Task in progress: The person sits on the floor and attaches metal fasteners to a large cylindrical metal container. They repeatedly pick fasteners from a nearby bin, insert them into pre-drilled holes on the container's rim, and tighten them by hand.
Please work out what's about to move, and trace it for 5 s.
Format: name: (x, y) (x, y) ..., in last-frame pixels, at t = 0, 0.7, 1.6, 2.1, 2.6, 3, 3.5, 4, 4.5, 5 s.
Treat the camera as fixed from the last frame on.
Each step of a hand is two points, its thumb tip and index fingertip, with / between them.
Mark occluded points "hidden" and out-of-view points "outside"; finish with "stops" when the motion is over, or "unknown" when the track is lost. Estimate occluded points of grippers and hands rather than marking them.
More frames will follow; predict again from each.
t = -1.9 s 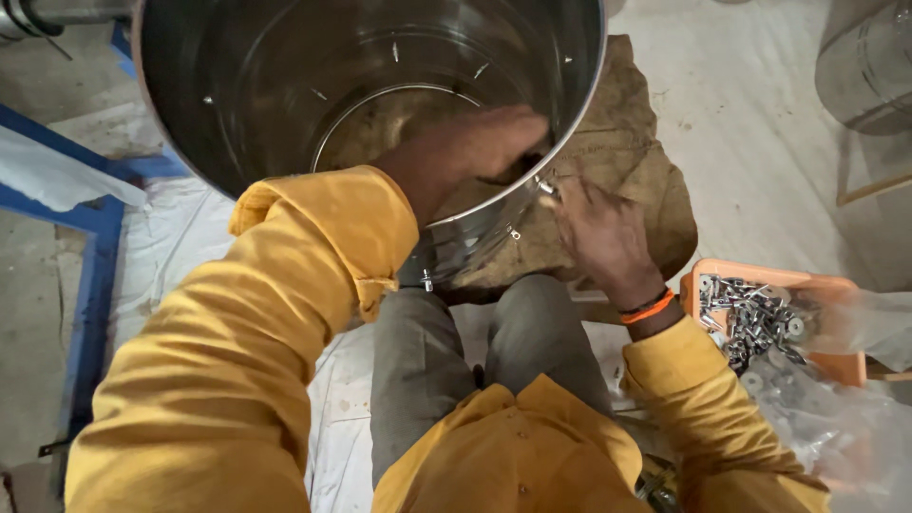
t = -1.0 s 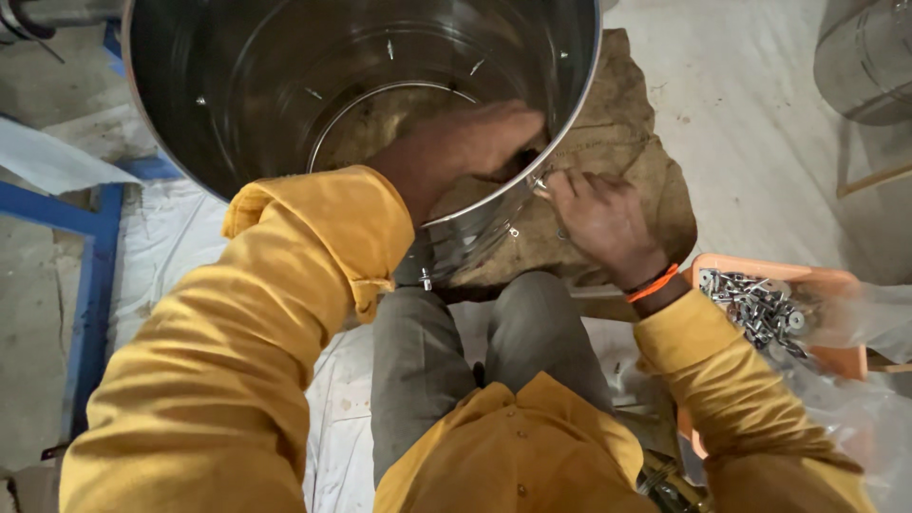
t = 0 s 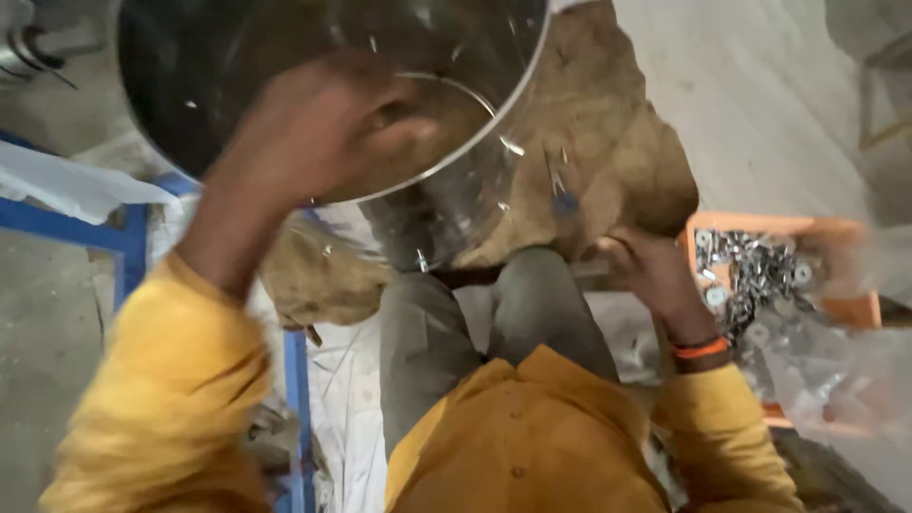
large steel cylindrical drum shell: (356, 100) (460, 149) (503, 169) stops
round metal washer: hidden hidden hidden hidden hidden hidden hidden (603, 366) (540, 357) (508, 373)
left hand: (412, 146)/(398, 110) (449, 190)/(401, 177) (480, 257)/(483, 236) (473, 287)/(483, 268) (478, 308)/(485, 294) (490, 318)/(498, 305) (543, 342)/(552, 330) (595, 366)/(593, 369) (532, 344)/(536, 342) (507, 361)/(514, 354)
right hand: (602, 245)/(605, 239) (843, 323)/(834, 330) (726, 320)/(738, 307) (812, 303)/(812, 300) (757, 311)/(757, 306) (748, 333)/(754, 321) (764, 324)/(770, 318) (623, 377)/(628, 366) (841, 329)/(823, 329) (756, 366)/(749, 362)

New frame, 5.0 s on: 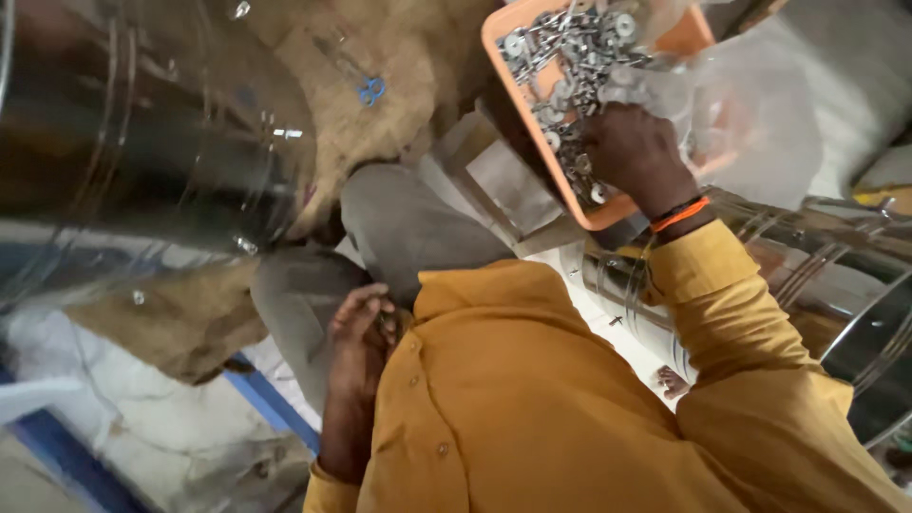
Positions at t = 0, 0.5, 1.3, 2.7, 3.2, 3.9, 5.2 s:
small metal lug bolt: hidden hidden hidden hidden (430, 226) (428, 251) (380, 205)
round metal washer: (385, 312) (384, 299) (385, 288) (383, 276) (378, 271) (370, 265) hidden
left hand: (375, 303)/(380, 289) (384, 305)/(378, 283) (384, 296)/(379, 281) (380, 282)/(381, 279) (373, 277)/(380, 277) (363, 276)/(367, 277) (345, 274)/(355, 272)
right hand: (592, 140)/(587, 140) (599, 138)/(592, 133) (589, 145)/(585, 139) (408, 276)/(412, 268) (417, 226)/(403, 219) (422, 228)/(421, 242) (395, 200)/(389, 196)

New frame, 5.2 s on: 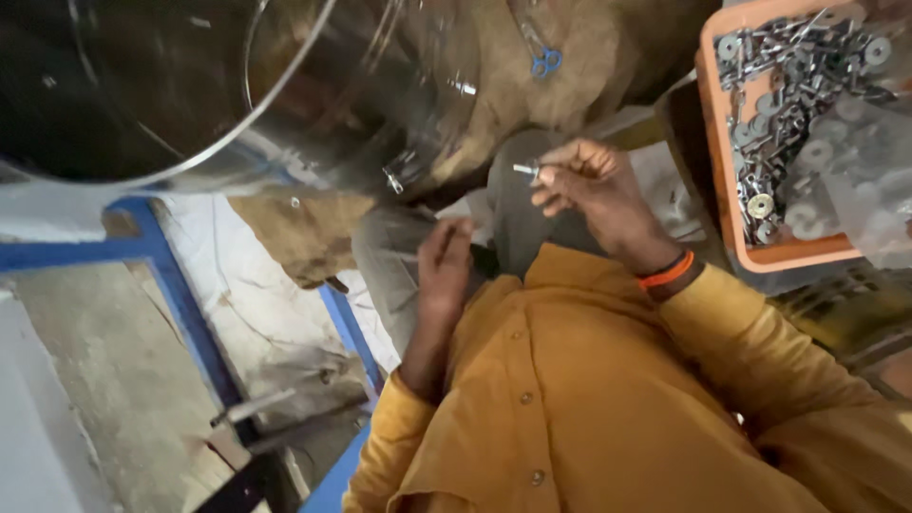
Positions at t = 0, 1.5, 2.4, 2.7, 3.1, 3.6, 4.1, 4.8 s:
large steel cylindrical drum shell: (235, 83) (217, 19) (150, 19) outside (158, 25) (159, 23) (143, 21) (130, 8)
small metal lug bolt: (529, 171) (410, 60) (410, 72) (416, 60) (395, 49) (385, 50) (392, 54) (394, 52)
left hand: (469, 225)/(477, 227) (331, 58)/(346, 38) (387, 60)/(399, 52) outside outside/(379, 11) (375, 7)/(389, 17) outside/(382, 17) outside/(379, 7)
right hand: (545, 171)/(540, 165) (417, 68)/(422, 58) (411, 75)/(413, 71) (419, 61)/(418, 52) (401, 63)/(404, 46) (394, 55)/(411, 54) (401, 65)/(421, 66) (393, 53)/(415, 87)

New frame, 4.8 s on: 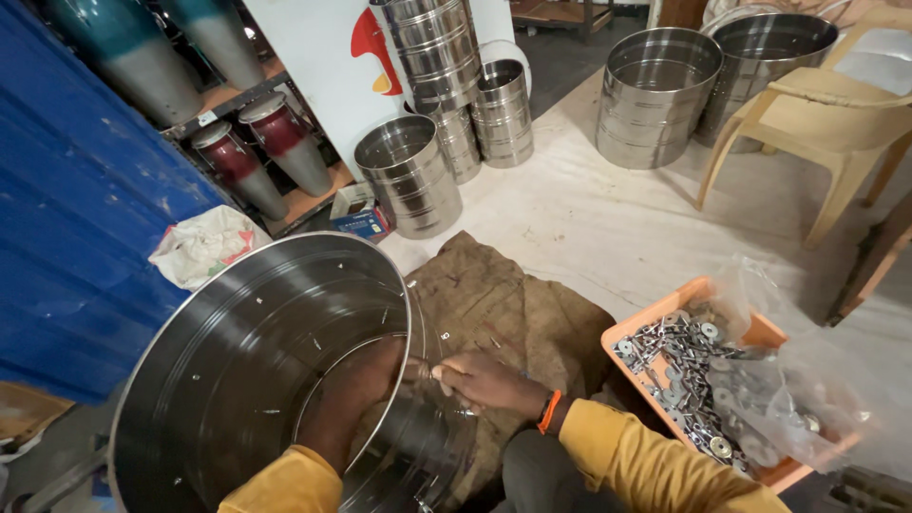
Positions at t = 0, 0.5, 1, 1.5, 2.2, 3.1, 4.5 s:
left hand: (399, 337)/(418, 347) (420, 382)/(427, 364) (427, 389)/(427, 378) (423, 382)/(425, 377) (419, 387)/(425, 380) (414, 394)/(419, 370) (421, 381)/(432, 372)
right hand: (435, 373)/(450, 390) (434, 379)/(451, 388) (435, 379)/(449, 383) (435, 380)/(451, 384) (433, 386)/(443, 386) (430, 385)/(445, 408) (434, 386)/(446, 388)

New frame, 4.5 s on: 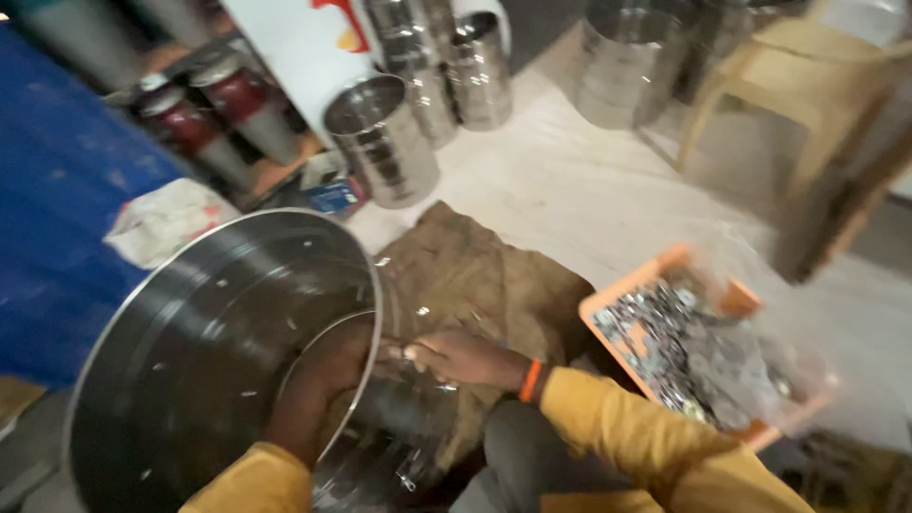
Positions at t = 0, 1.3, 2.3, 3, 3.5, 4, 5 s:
large steel cylindrical drum shell: (249, 368) (252, 356) (271, 348) (262, 351) (253, 347) (252, 363) (314, 336)
small metal lug bolt: (408, 352) (410, 343) (418, 342) (415, 350) (417, 250) stops
left hand: (395, 352)/(407, 342) (394, 331)/(394, 325) (405, 341)/(399, 315) (399, 341)/(396, 313) (321, 342)/(316, 329) (253, 505)/(227, 498) (296, 459)/(268, 441)
right hand: (408, 358)/(422, 359) (415, 333)/(424, 354) (441, 349)/(445, 324) (427, 354)/(428, 342) (448, 358)/(453, 350) (550, 413)/(549, 384) (540, 411)/(539, 380)

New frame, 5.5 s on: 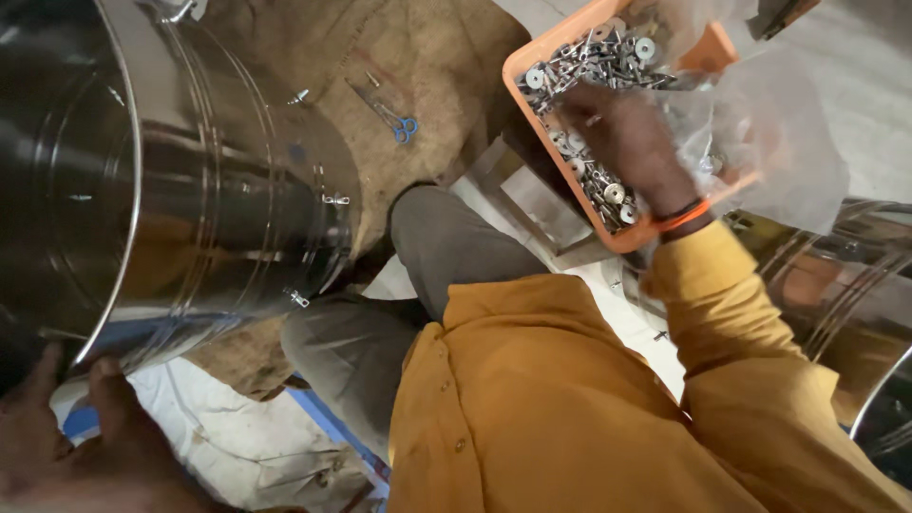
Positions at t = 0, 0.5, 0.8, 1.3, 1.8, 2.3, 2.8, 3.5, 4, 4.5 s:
large steel cylindrical drum shell: (157, 178) (137, 200) stops
round metal washer: hidden hidden hidden hidden hidden (498, 170) (432, 306) (422, 319) (411, 289) (420, 281)
left hand: (108, 388)/(71, 377) (240, 361)/(236, 353) (311, 356)/(303, 343) (339, 349)/(337, 335) (341, 350)/(340, 336) (419, 324)/(404, 297) (431, 319)/(424, 304) (417, 323)/(424, 319) (405, 295)/(405, 282) (413, 288)/(414, 282)
right hand: (570, 122)/(560, 103) (586, 93)/(571, 85) (553, 100)/(548, 98) (546, 94)/(552, 86) (560, 78)/(549, 74) (526, 186)/(507, 174) (439, 305)/(418, 290) (572, 124)/(573, 113) (571, 127)/(566, 109) (579, 104)/(584, 103)

